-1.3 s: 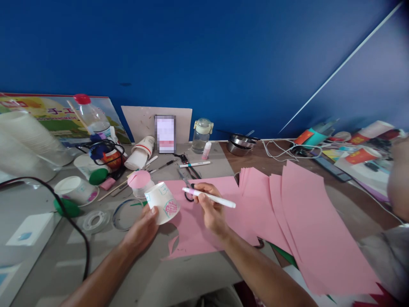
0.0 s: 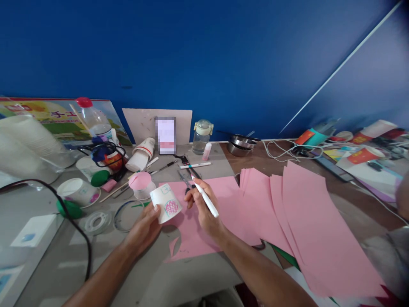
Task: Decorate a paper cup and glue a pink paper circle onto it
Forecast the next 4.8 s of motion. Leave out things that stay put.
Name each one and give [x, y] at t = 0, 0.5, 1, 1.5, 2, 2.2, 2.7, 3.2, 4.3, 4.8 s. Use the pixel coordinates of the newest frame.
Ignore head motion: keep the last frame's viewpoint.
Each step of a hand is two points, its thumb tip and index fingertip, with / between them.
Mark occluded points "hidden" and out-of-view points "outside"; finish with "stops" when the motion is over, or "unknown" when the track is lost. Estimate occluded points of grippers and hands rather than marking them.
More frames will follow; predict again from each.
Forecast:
white paper cup with pink crosshatch drawing: [166, 203] [168, 203] [168, 201] [167, 199] [167, 198] [166, 199] [166, 199] [166, 199] [175, 207] [180, 206]
white marker with pink tip: [205, 198] [201, 198] [206, 203] [198, 220] [193, 225] [193, 225] [196, 221] [204, 213] [197, 198] [200, 195]
left hand: [161, 203]/[169, 192] [164, 203]/[172, 194] [165, 202]/[172, 191] [166, 201]/[170, 187] [166, 201]/[168, 189] [166, 202]/[168, 189] [166, 201]/[167, 188] [166, 201]/[167, 188] [170, 207]/[179, 196] [171, 208]/[180, 199]
right hand: [198, 192]/[193, 183] [193, 194]/[189, 183] [202, 200]/[190, 198] [184, 219]/[175, 219] [179, 222]/[170, 218] [178, 221]/[169, 218] [182, 216]/[176, 218] [193, 210]/[184, 201] [185, 199]/[187, 182] [186, 197]/[191, 181]

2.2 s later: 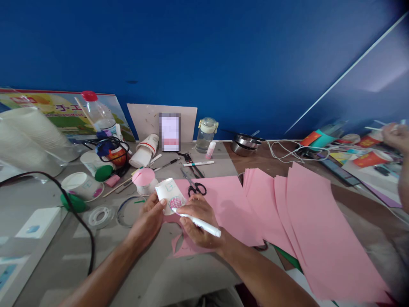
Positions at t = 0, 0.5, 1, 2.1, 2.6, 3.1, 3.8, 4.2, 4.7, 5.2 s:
white paper cup with pink crosshatch drawing: [170, 195] [170, 195] [170, 195] [179, 204] [183, 203] [189, 195] [183, 193] [180, 194] stops
white marker with pink tip: [197, 223] [201, 219] [209, 211] [202, 196] [204, 193] [212, 190] [201, 192] [201, 194] [210, 198] [207, 199]
left hand: [170, 198]/[171, 186] [170, 198]/[171, 185] [170, 198]/[171, 185] [174, 204]/[182, 193] [175, 205]/[183, 196] [172, 200]/[169, 189] [166, 199]/[160, 190] [165, 198]/[160, 192] [163, 201]/[160, 195] [158, 205]/[163, 199]
right hand: [182, 218]/[174, 215] [186, 214]/[180, 216] [198, 208]/[189, 199] [189, 196]/[191, 179] [190, 194]/[195, 178] [199, 189]/[205, 172] [187, 196]/[195, 176] [187, 199]/[193, 178] [204, 199]/[194, 185] [204, 195]/[196, 198]

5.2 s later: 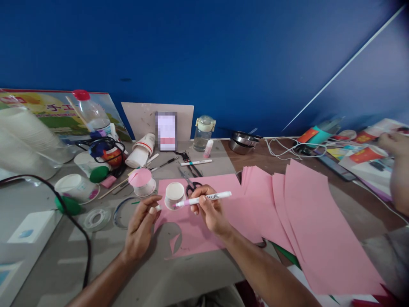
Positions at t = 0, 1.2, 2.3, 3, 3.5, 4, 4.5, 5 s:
white marker with pink tip: [204, 199] [194, 209] [220, 179] [211, 175] [210, 173] [210, 173] [210, 170] [215, 168]
small translucent marker cap: [157, 208] [167, 213] [198, 163] [213, 162] [212, 162] [212, 162] [210, 161] [215, 157]
left hand: [155, 206]/[160, 199] [162, 209]/[167, 212] [157, 203]/[157, 200] [173, 205]/[167, 186] [169, 211]/[171, 188] [174, 206]/[171, 184] [174, 209]/[166, 188] [172, 209]/[166, 192]
right hand: [201, 195]/[194, 198] [184, 210]/[180, 211] [215, 179]/[208, 176] [200, 184]/[210, 167] [190, 201]/[181, 181] [183, 198]/[180, 184] [207, 178]/[212, 171] [215, 174]/[214, 165]

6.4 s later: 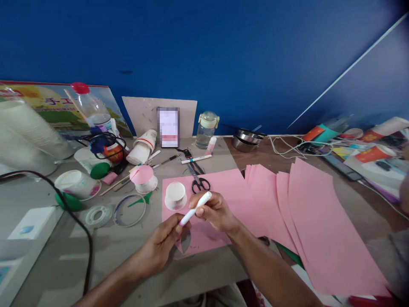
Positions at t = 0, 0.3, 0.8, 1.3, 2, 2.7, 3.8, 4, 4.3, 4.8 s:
white paper cup with pink crosshatch drawing: [176, 195] [176, 195] [176, 195] [176, 195] [176, 195] [173, 197] [172, 192] [169, 188] [168, 185] [168, 185]
white marker with pink tip: [196, 209] [194, 207] [193, 217] [198, 221] [242, 183] [196, 188] [199, 190] [211, 187] [215, 193] [203, 209]
small translucent marker cap: [183, 222] [181, 221] [185, 230] [183, 236] [180, 246] hidden hidden hidden [163, 207] [163, 207]
left hand: [183, 223]/[188, 231] [183, 221]/[182, 234] [186, 229]/[190, 241] [186, 233]/[182, 250] [174, 270]/[198, 261] [173, 209]/[171, 190] [179, 211]/[176, 189] [170, 206]/[171, 199] [163, 199]/[165, 200] [163, 197]/[166, 197]
right hand: [195, 210]/[192, 211] [192, 210]/[190, 209] [185, 235]/[183, 233] [187, 237]/[184, 237] [255, 177]/[240, 186] [190, 190]/[186, 183] [186, 200]/[188, 180] [205, 192]/[201, 178] [212, 194]/[203, 189] [191, 208]/[182, 199]

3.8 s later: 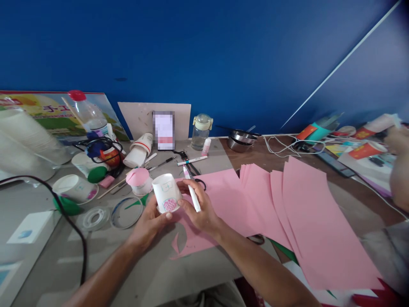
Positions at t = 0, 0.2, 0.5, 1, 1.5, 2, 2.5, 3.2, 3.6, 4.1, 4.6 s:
white paper cup with pink crosshatch drawing: [167, 194] [164, 190] [163, 187] stops
white marker with pink tip: [192, 190] [203, 187] [206, 192] [195, 208] stops
left hand: [173, 211]/[171, 191] [164, 207]/[166, 200] [158, 200]/[160, 202] [158, 199]/[161, 199] [159, 200]/[161, 201] stops
right hand: [180, 200]/[182, 181] [198, 192]/[194, 179] [203, 193]/[196, 189] [183, 208]/[175, 200] [185, 205]/[179, 199] [185, 205]/[179, 203] [185, 206]/[179, 204] stops

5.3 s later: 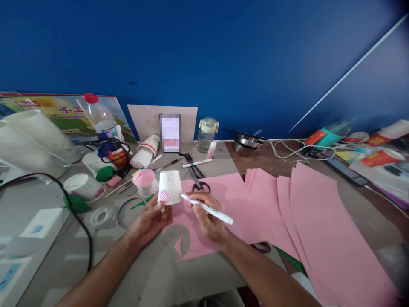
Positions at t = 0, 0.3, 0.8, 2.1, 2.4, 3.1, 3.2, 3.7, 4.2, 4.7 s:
white marker with pink tip: [207, 209] [204, 202] [193, 211] [198, 216] [201, 214] [201, 212] [201, 213] [203, 214] [202, 215] [204, 212]
left hand: [165, 202]/[168, 199] [163, 201]/[166, 204] [161, 199]/[168, 196] [174, 206]/[170, 182] [173, 205]/[170, 182] [170, 205]/[170, 197] [170, 204]/[169, 198] [170, 205]/[169, 197] [172, 206]/[169, 189] [171, 206]/[170, 188]
right hand: [196, 204]/[189, 198] [194, 197]/[190, 185] [183, 210]/[179, 195] [184, 214]/[176, 209] [186, 210]/[178, 206] [188, 209]/[180, 205] [188, 209]/[180, 206] [190, 210]/[182, 209] [188, 211]/[180, 209] [190, 208]/[181, 205]

